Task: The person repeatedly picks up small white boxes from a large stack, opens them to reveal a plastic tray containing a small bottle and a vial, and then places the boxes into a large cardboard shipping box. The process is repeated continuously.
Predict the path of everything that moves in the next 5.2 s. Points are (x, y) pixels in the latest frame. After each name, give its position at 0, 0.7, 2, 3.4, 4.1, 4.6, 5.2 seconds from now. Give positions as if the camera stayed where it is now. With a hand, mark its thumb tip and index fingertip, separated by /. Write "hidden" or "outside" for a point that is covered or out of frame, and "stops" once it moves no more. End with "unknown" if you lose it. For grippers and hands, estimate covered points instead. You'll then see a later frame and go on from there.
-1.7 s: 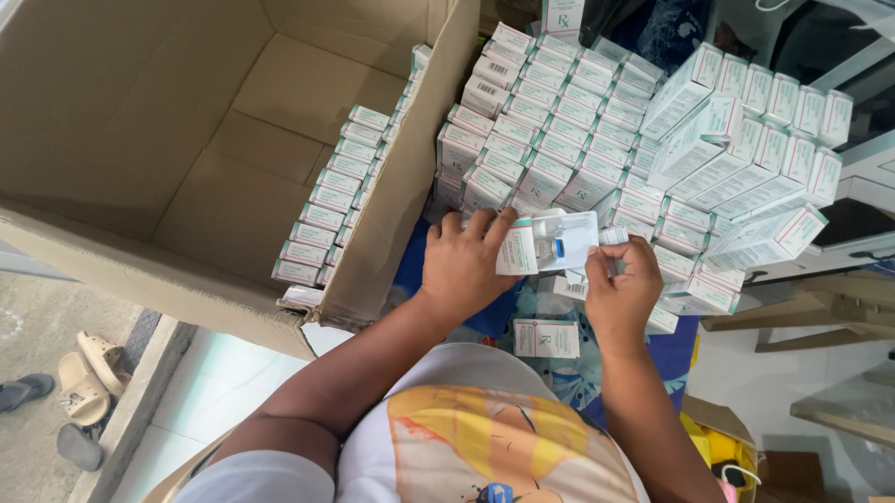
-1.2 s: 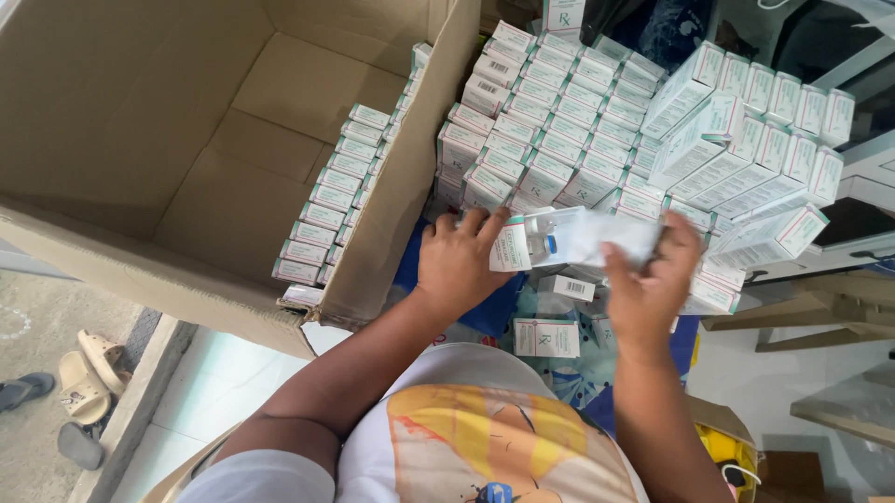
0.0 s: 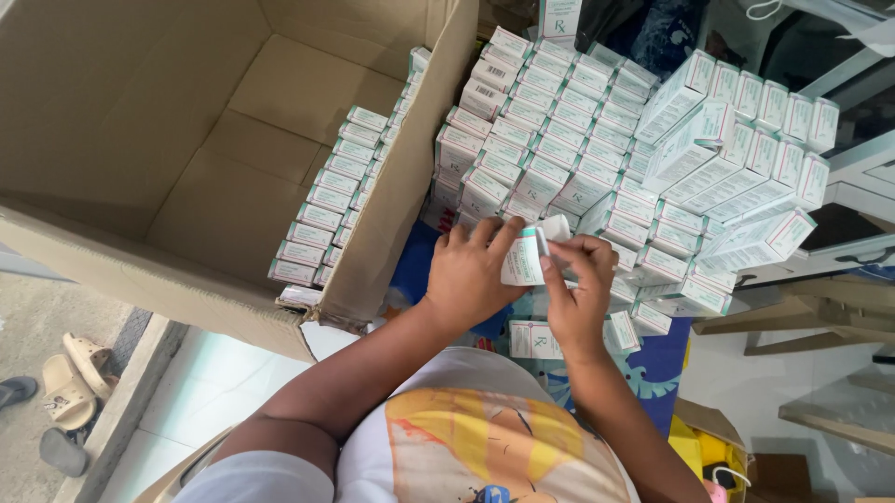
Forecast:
small white medicine box: (520, 258) (526, 259) (388, 68) (386, 103) stops
small white medicine box: (540, 183) (540, 183) hidden hidden (550, 190) (563, 245) (552, 250)
left hand: (524, 287)/(518, 219) (530, 289)/(528, 217) (404, 110)/(376, 29) (529, 75)/(519, 53) (542, 217)/(551, 188) (558, 273)/(565, 203) (546, 280)/(562, 210)
right hand: (541, 259)/(548, 247) (552, 264)/(561, 244) (428, 111)/(429, 44) (535, 111)/(529, 75) (553, 210)/(567, 184) (576, 249)/(587, 232) (614, 248)/(620, 214)

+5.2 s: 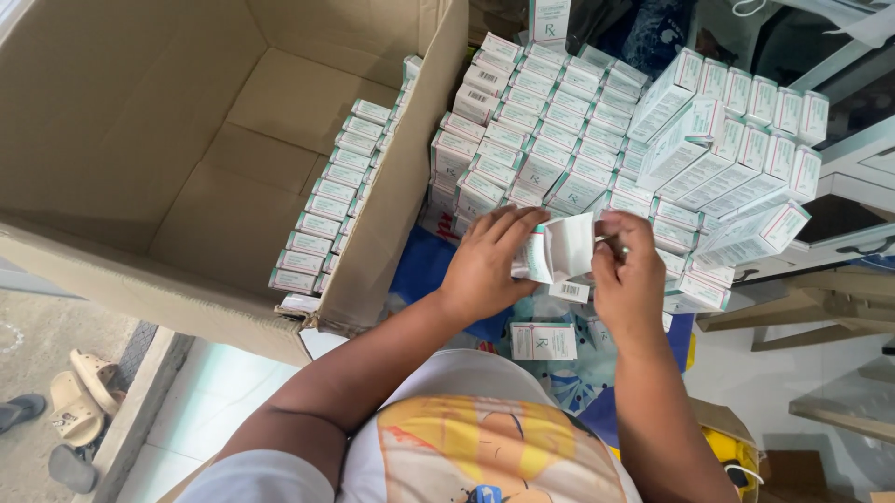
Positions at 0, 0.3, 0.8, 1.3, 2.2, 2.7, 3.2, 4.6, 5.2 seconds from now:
small white medicine box: (538, 253) (530, 256) (511, 250) (504, 245) (502, 251) (504, 251) (516, 260) (521, 259) (514, 242)
white plastic tray with vials: hidden hidden (563, 245) (592, 235) (576, 238) (582, 238) (551, 254) hidden hidden
left hand: (533, 283)/(545, 213) (518, 281)/(537, 217) (506, 271)/(513, 206) (497, 275)/(500, 207) (508, 277)/(505, 210) (507, 276)/(508, 209) (510, 280)/(523, 220) (515, 287)/(526, 218) (518, 269)/(502, 195)
right hand: (600, 248)/(603, 214) (563, 268)/(550, 251) (597, 247)/(589, 243) (644, 240)/(625, 237) (603, 250)/(625, 222) (608, 250)/(630, 226) (549, 262)/(563, 237) (545, 255)/(551, 241) (525, 255)/(530, 223)

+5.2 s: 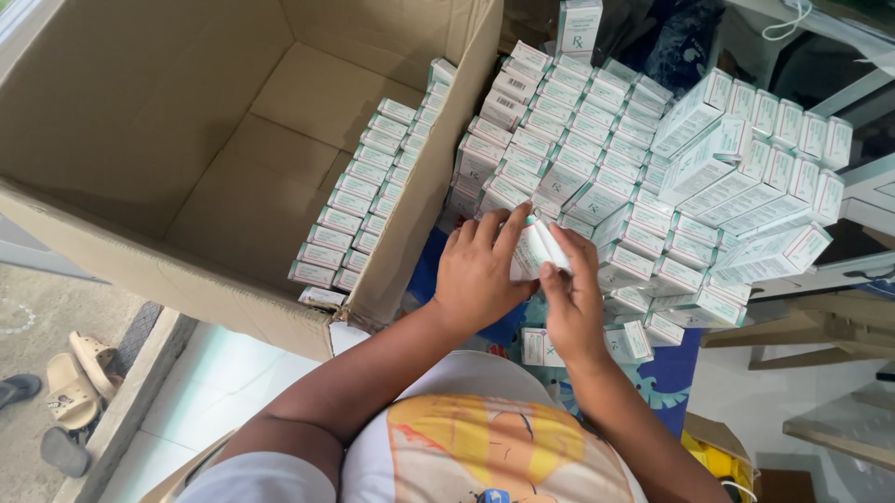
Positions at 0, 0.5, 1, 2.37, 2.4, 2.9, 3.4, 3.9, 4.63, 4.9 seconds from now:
small white medicine box: (536, 249) (526, 246) (525, 248) (483, 177) (476, 152) (394, 36) (422, 118) (402, 91) stops
left hand: (536, 276)/(527, 201) (526, 274)/(518, 188) (517, 276)/(522, 200) (491, 224)/(452, 113) (483, 203)/(443, 92) (390, 28)/(380, 12) (423, 123)/(419, 102) (490, 51)/(493, 26) (565, 211)/(578, 189) (571, 229)/(596, 181)
right hand: (544, 262)/(551, 230) (552, 256)/(548, 223) (554, 247)/(554, 228) (504, 199)/(518, 145) (497, 181)/(518, 120) (409, 41)/(407, 17) (433, 135)/(431, 127) (500, 73)/(489, 36) (593, 206)/(597, 184) (604, 195)/(611, 176)

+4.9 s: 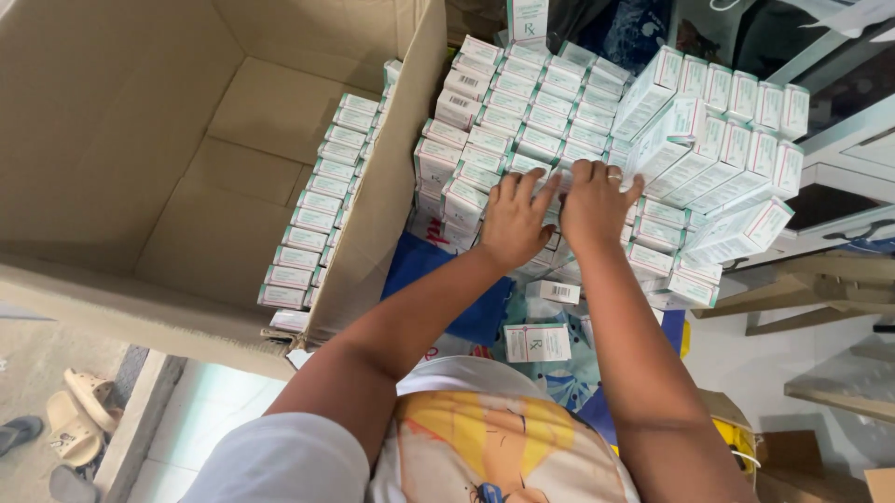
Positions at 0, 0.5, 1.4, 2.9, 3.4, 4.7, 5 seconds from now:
small white medicine box: (559, 196) (536, 249) (518, 273) (512, 273) (508, 269) (512, 281) (512, 279)
left hand: (542, 230)/(559, 181) (533, 282)/(534, 204) (510, 300)/(526, 234) (511, 303)/(510, 228) (509, 296)/(527, 239) (518, 311)/(522, 270) (517, 308)/(524, 261)
right hand: (572, 192)/(577, 172) (547, 266)/(555, 227) (551, 284)/(535, 268) (566, 280)/(562, 263) (548, 286)/(556, 259) (595, 268)/(588, 242) (543, 297)/(564, 259)

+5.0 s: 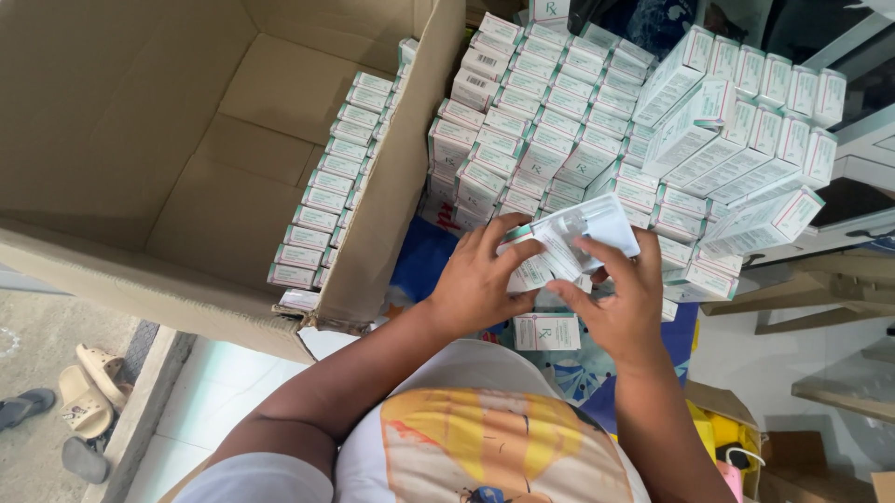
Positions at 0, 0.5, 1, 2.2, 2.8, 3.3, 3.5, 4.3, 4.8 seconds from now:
white plastic tray with vials: (587, 236) (564, 242) (570, 238) (585, 239) (556, 236) (564, 230) (563, 230) hidden hidden
folded paper leaflet: (606, 228) (630, 236) (630, 253) (615, 274) (632, 240) (571, 245) (564, 242) stops
left hand: (529, 293)/(540, 244) (527, 297)/(535, 219) (514, 284)/(537, 216) (520, 296)/(532, 216) (518, 288)/(524, 214) (520, 294)/(532, 217) (522, 294)/(530, 218) (527, 293)/(535, 217) (525, 287)/(532, 210)
right hand: (557, 281)/(581, 243) (661, 248)/(657, 247) (656, 256)/(644, 234) (618, 234)/(623, 239) (628, 243)/(715, 208) (562, 243)/(589, 229) (547, 248)/(585, 224) (562, 246)/(581, 248) (567, 256)/(572, 250)

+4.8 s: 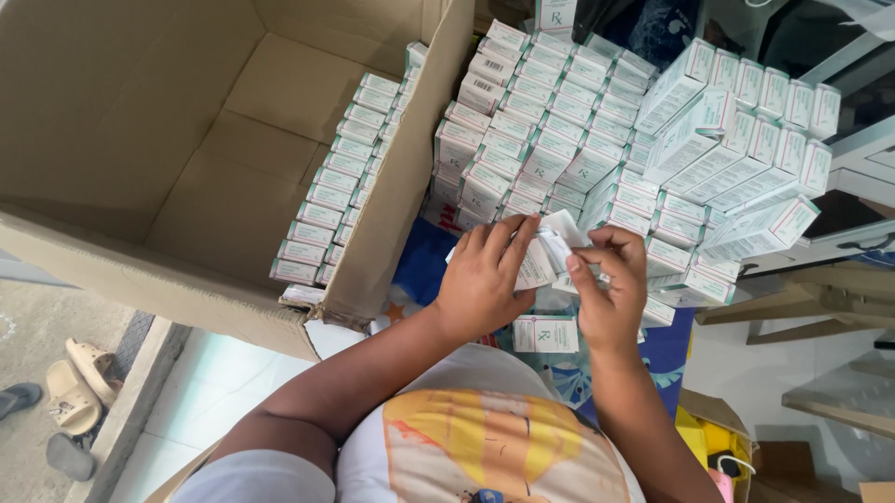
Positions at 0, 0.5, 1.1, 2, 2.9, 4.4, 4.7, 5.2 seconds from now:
small white medicine box: (531, 261) (541, 257) (536, 265) (530, 259) (498, 239) (407, 93) (399, 87) (381, 75)
left hand: (525, 291)/(533, 216) (533, 293)/(535, 212) (539, 300)/(544, 215) (535, 295)/(528, 213) (516, 281)/(500, 194) (414, 94)/(407, 80) (397, 70)/(388, 28) (553, 165)/(547, 152)
right hand: (566, 261)/(572, 256) (555, 270)/(550, 252) (559, 266)/(565, 255) (554, 252)/(552, 245) (527, 250)/(517, 232) (416, 105)/(414, 92) (405, 66)/(399, 47) (548, 197)/(557, 175)

